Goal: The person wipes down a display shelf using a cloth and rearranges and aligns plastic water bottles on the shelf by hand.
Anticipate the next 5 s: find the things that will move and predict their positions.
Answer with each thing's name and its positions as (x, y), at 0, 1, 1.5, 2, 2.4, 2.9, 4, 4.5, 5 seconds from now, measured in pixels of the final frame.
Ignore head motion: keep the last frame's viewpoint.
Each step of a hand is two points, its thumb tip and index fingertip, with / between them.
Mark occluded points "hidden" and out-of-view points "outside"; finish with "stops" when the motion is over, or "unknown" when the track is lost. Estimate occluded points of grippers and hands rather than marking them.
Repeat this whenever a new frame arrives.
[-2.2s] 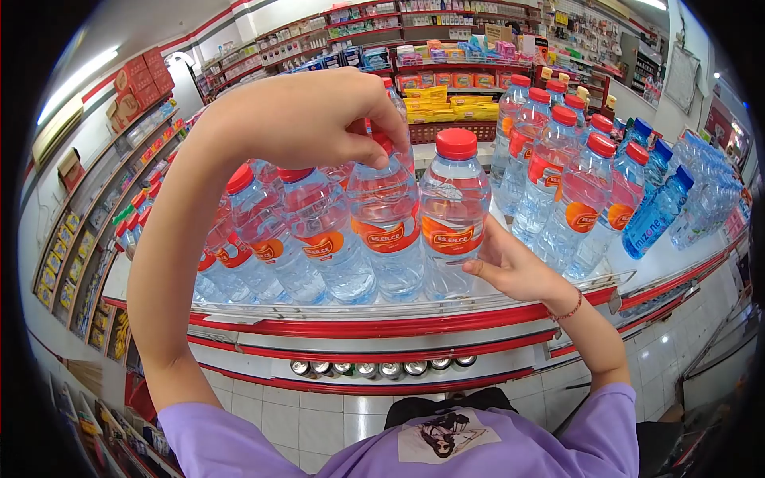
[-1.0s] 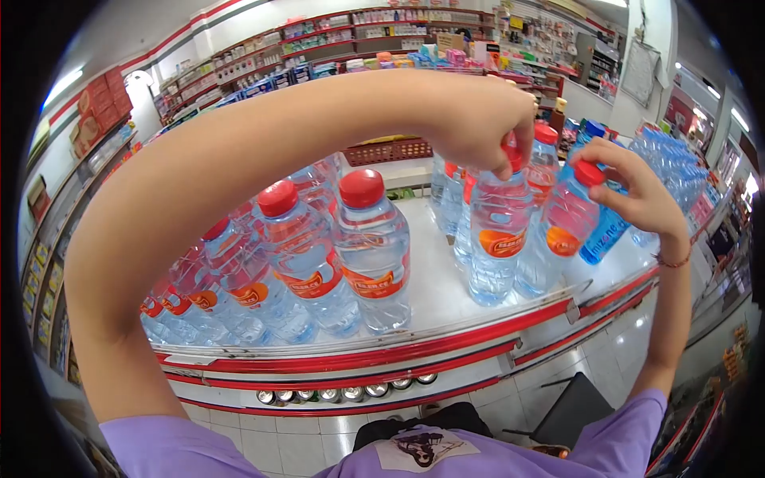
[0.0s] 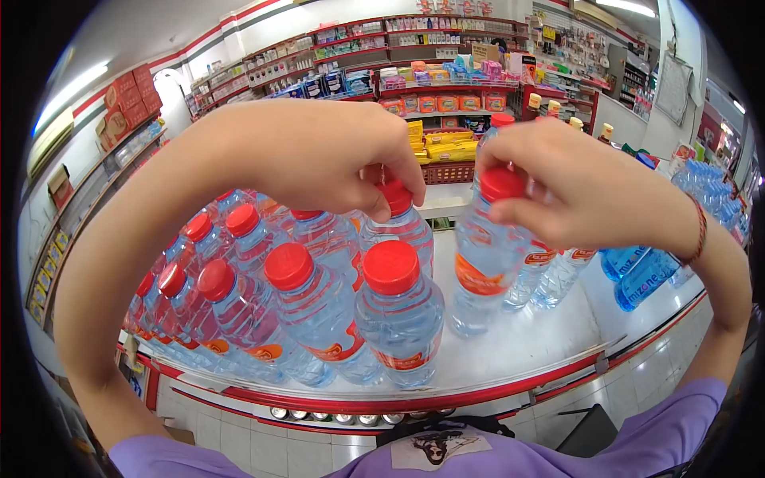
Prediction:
red-capped water bottle: (488, 257) (399, 188) (399, 198) stops
red-capped water bottle: (532, 265) (532, 265) (533, 240) (462, 212) (426, 185) (399, 168) (390, 163) stops
red-capped water bottle: (568, 269) (568, 269) (580, 225) (585, 225) (583, 226) (581, 225) (567, 240) stops
tan cleaning cloth: hidden hidden hidden hidden hidden hidden (111, 348) (135, 335) (109, 350)
left hand: (374, 216)/(403, 195) (370, 131)/(388, 111) (556, 192)/(557, 185) (460, 158)/(471, 157) (421, 141)/(430, 140) (391, 141)/(405, 137) (75, 305)/(71, 286) (139, 343)/(131, 327) (109, 348)/(108, 340)
right hand: (505, 216)/(508, 180) (399, 169)/(401, 153) (609, 201)/(587, 173) (610, 209)/(587, 171) (610, 211)/(587, 172) (607, 208)/(586, 172) (609, 205)/(603, 168) (604, 211)/(598, 166) (586, 224)/(607, 156)

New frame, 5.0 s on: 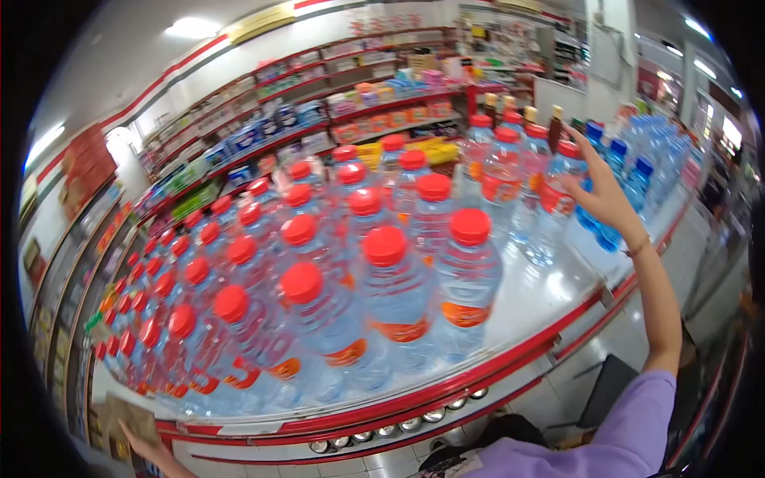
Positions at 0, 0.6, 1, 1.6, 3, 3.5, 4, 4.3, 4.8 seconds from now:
red-capped water bottle: (553, 201) (631, 198) (702, 225) (666, 206) (657, 196) stops
red-capped water bottle: (532, 173) (532, 173) (532, 173) (532, 173) (712, 231) (669, 211) (659, 200) stops
red-capped water bottle: (507, 133) (507, 133) (507, 133) (507, 133) (507, 133) (545, 175) (614, 199) (636, 211) (642, 221)
tan cleaning cloth: (126, 424) (343, 434) (554, 268) (535, 293) stops
left hand: (126, 422)/(122, 413) (431, 414)/(397, 390) (558, 285)/(572, 241) (551, 161)/(543, 117) (543, 150)/(533, 115) (571, 171)/(570, 136) (642, 192)/(633, 150) (661, 214)/(658, 169) (590, 157)/(587, 110)
right hand: (565, 181)/(569, 129) (616, 221)/(634, 173) (699, 224)/(715, 207) (655, 207)/(676, 187) (702, 221)/(709, 216) (666, 215)/(679, 201) (658, 212)/(671, 193) stops

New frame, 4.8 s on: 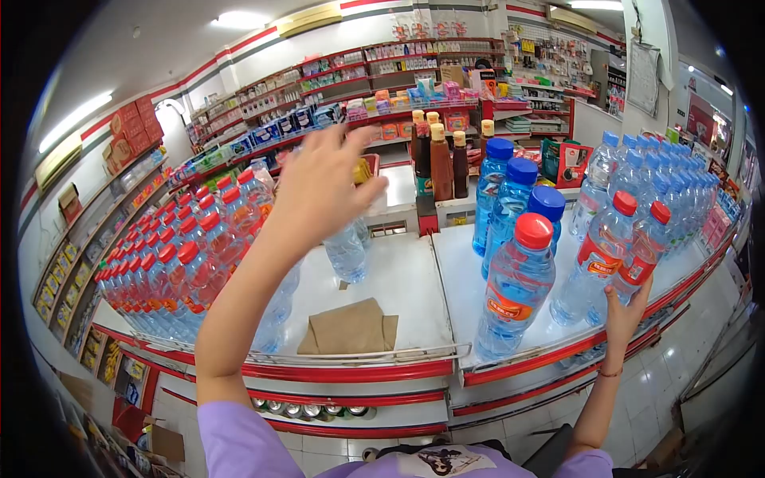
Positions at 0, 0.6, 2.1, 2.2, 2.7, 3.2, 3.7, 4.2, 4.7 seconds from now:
red-capped water bottle: (637, 263) (637, 261) (641, 261) (644, 261) (646, 261) (649, 266) (648, 271) (658, 262) (656, 261)
red-capped water bottle: (347, 239) (411, 230) (468, 225) stops
red-capped water bottle: (337, 176) (337, 176) (441, 196) (449, 194) (448, 178) stops
tan cleaning cloth: (349, 330) (349, 330) (349, 330) (349, 330) (349, 330) (351, 257) (413, 248) (415, 257) (372, 256)
left hand: (385, 190)/(377, 126) (422, 237)/(419, 172) (441, 191)/(459, 155) (451, 185)/(473, 154) (363, 339)/(392, 314) (347, 276)/(355, 253) (407, 260)/(404, 253) (410, 264)/(415, 254) (379, 262)/(378, 253)
right hand: (605, 282)/(646, 259) (609, 280)/(646, 261) (611, 279)/(646, 261) (610, 279)/(645, 260) (614, 281)/(645, 265) (615, 285)/(645, 273) (613, 289)/(643, 278) stops

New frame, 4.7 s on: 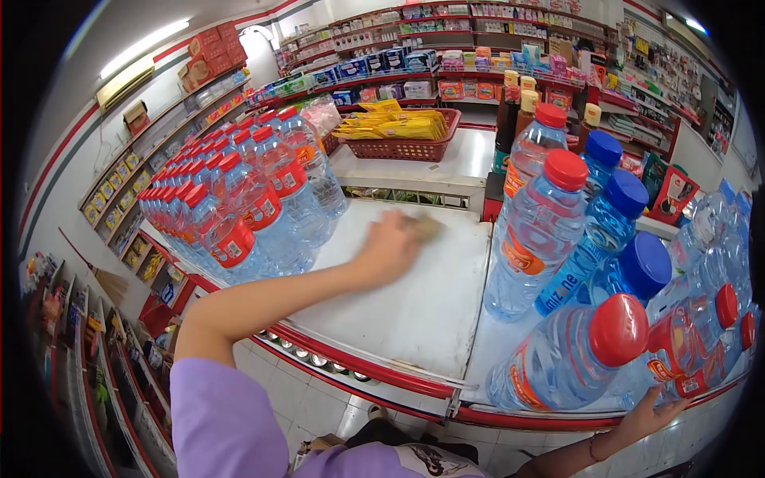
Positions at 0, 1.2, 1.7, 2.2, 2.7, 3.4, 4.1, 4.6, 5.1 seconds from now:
tan cleaning cloth: (418, 229) (422, 344) (382, 211) (416, 292) (433, 324) (441, 223) (440, 277) (389, 227) (362, 385)
left hand: (422, 239)/(425, 229) (401, 349)/(428, 348) (386, 222)/(387, 214) (396, 295)/(409, 279) (408, 330)/(428, 323) (427, 231)/(436, 226) (412, 274)/(434, 275) (379, 233)/(385, 227) (349, 393)/(364, 392)
right hand: (663, 378)/(690, 385) (669, 379)/(695, 383) (669, 376)/(694, 382) (669, 374)/(693, 376) (669, 377)/(696, 381) (670, 376)/(697, 375) (668, 375)/(696, 375) (670, 372)/(696, 365) (672, 384)/(704, 375)

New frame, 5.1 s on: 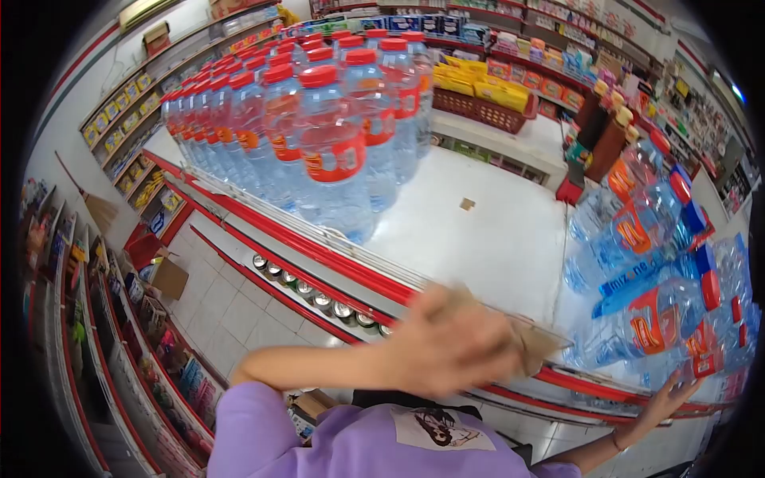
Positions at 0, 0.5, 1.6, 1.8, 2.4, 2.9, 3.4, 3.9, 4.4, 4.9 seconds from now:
red-capped water bottle: (646, 323) (646, 323) (646, 323) (646, 323) (646, 323) (646, 323) (644, 330) (698, 305) (471, 165) (390, 159)
tan cleaning cloth: (508, 338) hidden (203, 199) (177, 180) (175, 166) (174, 154) hidden hidden hidden hidden

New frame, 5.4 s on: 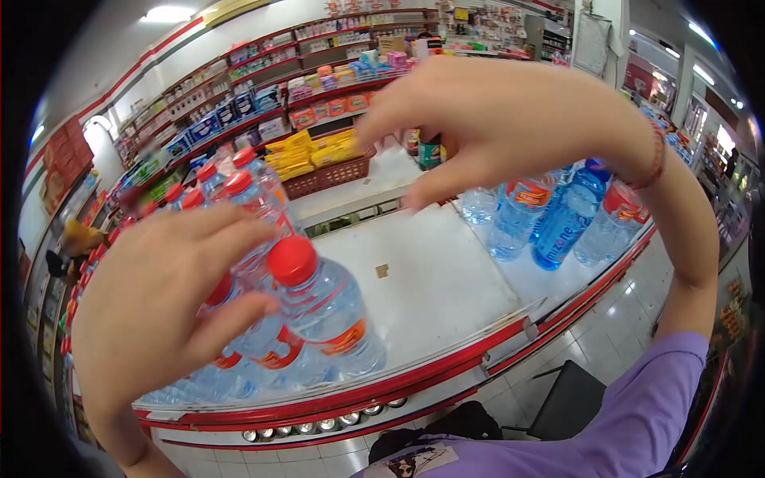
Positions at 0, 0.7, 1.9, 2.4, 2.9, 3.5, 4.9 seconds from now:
red-capped water bottle: (616, 215) (616, 215) (616, 215) (616, 215) (616, 215) (616, 215) (637, 247)
red-capped water bottle: (524, 206) (479, 211) (312, 234) stops
red-capped water bottle: (478, 203) hidden (490, 161) (376, 202) (291, 184) (315, 196) (315, 196)
left hand: (257, 308)/(257, 233) (261, 322)/(274, 233) (234, 249)/(246, 179) (215, 259)/(227, 206) (211, 259)/(221, 215) (237, 324)/(234, 263) (267, 332)/(252, 277)
right hand: (429, 199)/(397, 148) (485, 163)/(458, 145) (509, 130)/(494, 108) (377, 152)/(360, 143) (298, 186)/(276, 175) (632, 156)/(624, 119) (697, 187)/(705, 140)

